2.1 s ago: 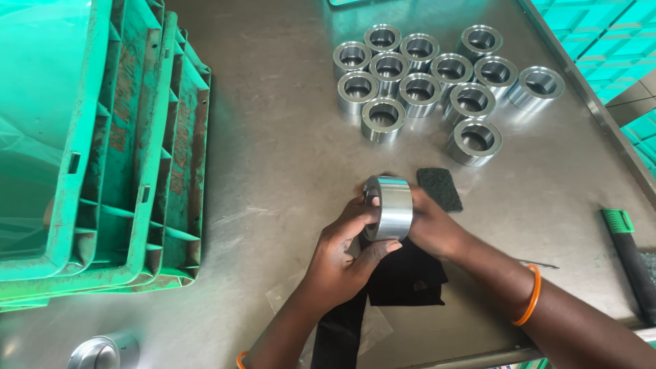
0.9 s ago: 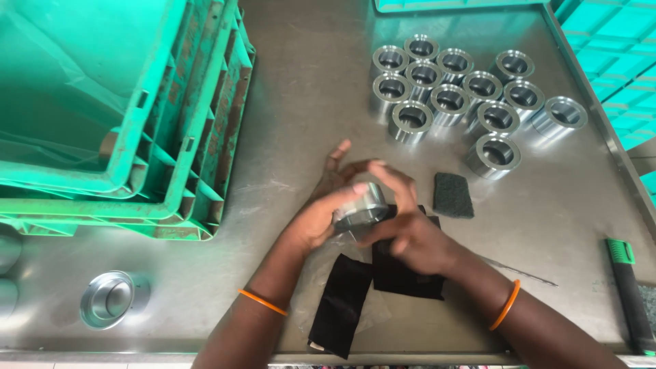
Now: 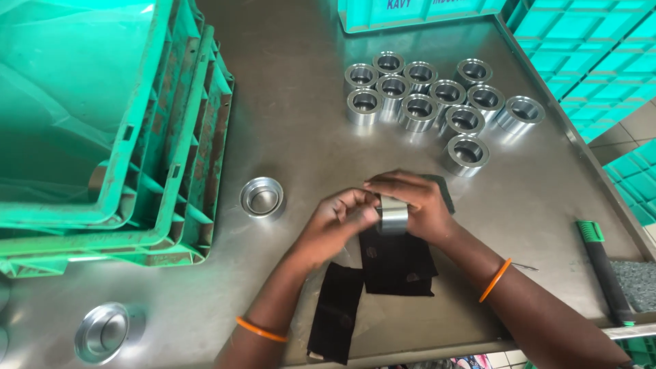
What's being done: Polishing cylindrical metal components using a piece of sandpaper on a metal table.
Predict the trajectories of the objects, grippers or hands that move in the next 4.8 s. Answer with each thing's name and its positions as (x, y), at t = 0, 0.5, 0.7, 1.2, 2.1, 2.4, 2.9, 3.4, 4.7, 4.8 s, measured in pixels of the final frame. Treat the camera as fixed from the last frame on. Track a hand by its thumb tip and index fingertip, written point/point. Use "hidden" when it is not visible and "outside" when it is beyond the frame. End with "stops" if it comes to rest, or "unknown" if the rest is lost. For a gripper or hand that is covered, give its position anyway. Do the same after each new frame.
shiny metal cylindrical ring: (393, 212) (386, 195) (385, 199) (382, 194) (337, 198) (341, 206) (310, 205) (268, 186) (280, 190) (280, 190)
shiny metal cylindrical ring: (465, 155) (465, 155) (465, 155) (465, 155) (465, 155) (465, 155) (451, 150) (439, 150) (383, 204) (388, 203)
left hand: (368, 207)/(375, 204) (392, 224)/(385, 203) (388, 220)/(385, 201) (389, 217)/(383, 197) (298, 169)/(336, 162) (306, 169)/(354, 164) (334, 217)/(310, 149) (323, 194)/(322, 168) (394, 225)/(387, 204) (395, 225)/(387, 205)
right hand: (375, 202)/(370, 179) (377, 204)/(366, 190) (382, 190)/(373, 164) (380, 195)/(368, 166) (364, 222)/(339, 214) (364, 220)/(354, 190) (418, 160)/(429, 150) (429, 152)/(424, 128) (385, 198)/(371, 174) (381, 199)/(372, 170)

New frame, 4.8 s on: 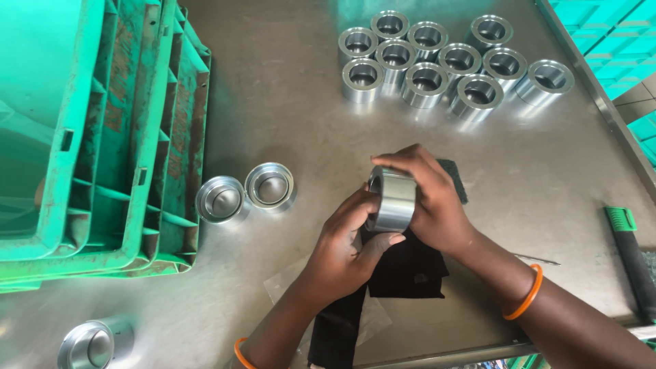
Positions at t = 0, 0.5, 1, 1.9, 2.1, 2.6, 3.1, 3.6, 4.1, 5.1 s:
shiny metal cylindrical ring: (393, 200) (394, 204) (385, 204) (390, 235) (402, 237) (403, 235) (408, 243) (386, 192) (378, 202) (368, 189)
dark green abrasive pad: (452, 178) (452, 178) (452, 178) (430, 186) (393, 207) (379, 207) (400, 206) (421, 206) hidden hidden
left hand: (401, 237)/(391, 211) (402, 242)/(396, 218) (397, 239)/(390, 218) (415, 255)/(404, 227) (421, 257)/(415, 237) (410, 260)/(409, 240) (415, 264)/(415, 239) (394, 228)/(395, 209) (386, 234)/(386, 209) (361, 203)/(371, 191)
right hand: (383, 199)/(372, 165) (388, 206)/(373, 174) (390, 211)/(371, 177) (413, 145)/(403, 148) (375, 164)/(359, 181) (358, 175)/(341, 190) (358, 194)/(338, 192) (399, 168)/(392, 148) (381, 190)/(370, 163) (380, 187)/(363, 168)

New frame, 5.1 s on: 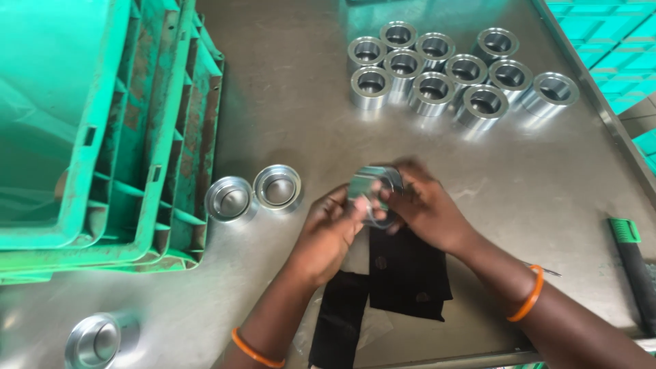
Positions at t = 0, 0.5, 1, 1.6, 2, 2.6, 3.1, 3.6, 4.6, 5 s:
shiny metal cylindrical ring: (375, 196) (345, 205) (346, 235) (307, 183) (302, 181) stops
shiny metal cylindrical ring: (482, 107) (482, 107) (482, 107) (433, 146) (384, 210) (392, 203) (387, 202) (385, 207) (434, 269) (386, 206)
left hand: (369, 209)/(378, 197) (294, 176)/(351, 164) (348, 231)/(342, 162) (336, 205)/(330, 176) (390, 227)/(388, 215) (400, 238)/(395, 216) (399, 236)/(387, 210) (395, 239)/(384, 202) (427, 312)/(418, 279) (402, 252)/(397, 224)
right hand: (387, 194)/(371, 175) (375, 251)/(365, 219) (411, 180)/(391, 187) (429, 162)/(425, 136) (389, 197)/(373, 176) (384, 204)/(376, 172) (385, 209)/(369, 178) (383, 208)/(389, 239) (386, 186)/(371, 205) (412, 177)/(368, 179)

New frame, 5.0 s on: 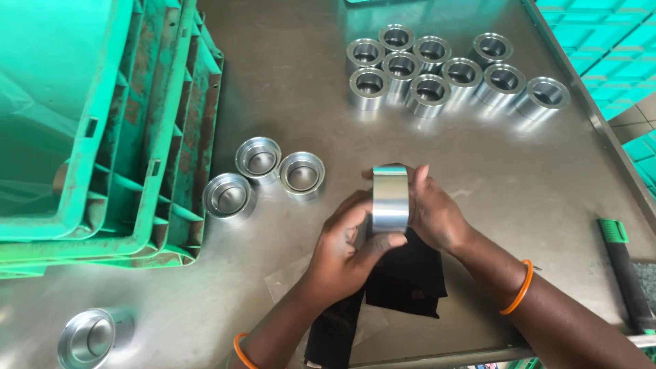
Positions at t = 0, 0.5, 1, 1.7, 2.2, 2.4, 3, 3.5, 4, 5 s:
shiny metal cylindrical ring: (391, 199) (392, 212) (393, 212) (401, 207) (400, 204) (379, 196) (347, 215) (351, 232) (302, 206) (279, 191)
shiny metal cylindrical ring: (428, 95) (428, 95) (428, 95) (428, 95) (428, 95) (428, 95) (428, 95) (428, 95) (443, 108) (389, 202)
left hand: (407, 244)/(401, 216) (387, 229)/(386, 232) (411, 254)/(402, 217) (410, 245)/(402, 221) (409, 243)/(395, 217) (369, 205)/(379, 195) (298, 176)/(355, 166) (340, 199)/(326, 164) (335, 213)/(323, 188) (397, 229)/(392, 207)
right hand: (416, 171)/(371, 173) (375, 220)/(379, 177) (378, 223)/(368, 191) (388, 208)/(380, 179) (388, 207)/(380, 178) (386, 202)/(372, 176) (387, 248)/(372, 212) (387, 280)/(383, 257) (430, 145)/(443, 112) (392, 193)/(378, 160)

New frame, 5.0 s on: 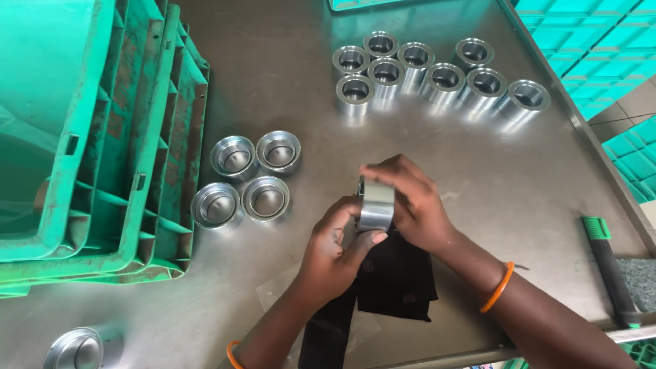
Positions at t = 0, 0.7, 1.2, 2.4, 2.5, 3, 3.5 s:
shiny metal cylindrical ring: (375, 206) (378, 204) (380, 215) (403, 264) (403, 264) (399, 263) (411, 256)
dark green abrasive pad: (423, 203) (423, 203) hidden hidden hidden hidden (421, 217)
left hand: (383, 232)/(377, 211) (388, 237)/(377, 214) (386, 239)/(381, 216) (422, 289)/(410, 259) (421, 286)/(415, 256) (411, 277)/(409, 247) (409, 286)/(415, 251)
right hand: (379, 197)/(364, 164) (366, 211)/(353, 183) (378, 203)/(372, 172) (338, 248)/(334, 221) (334, 254)/(329, 224) (340, 243)/(335, 225) (390, 174)/(366, 186)

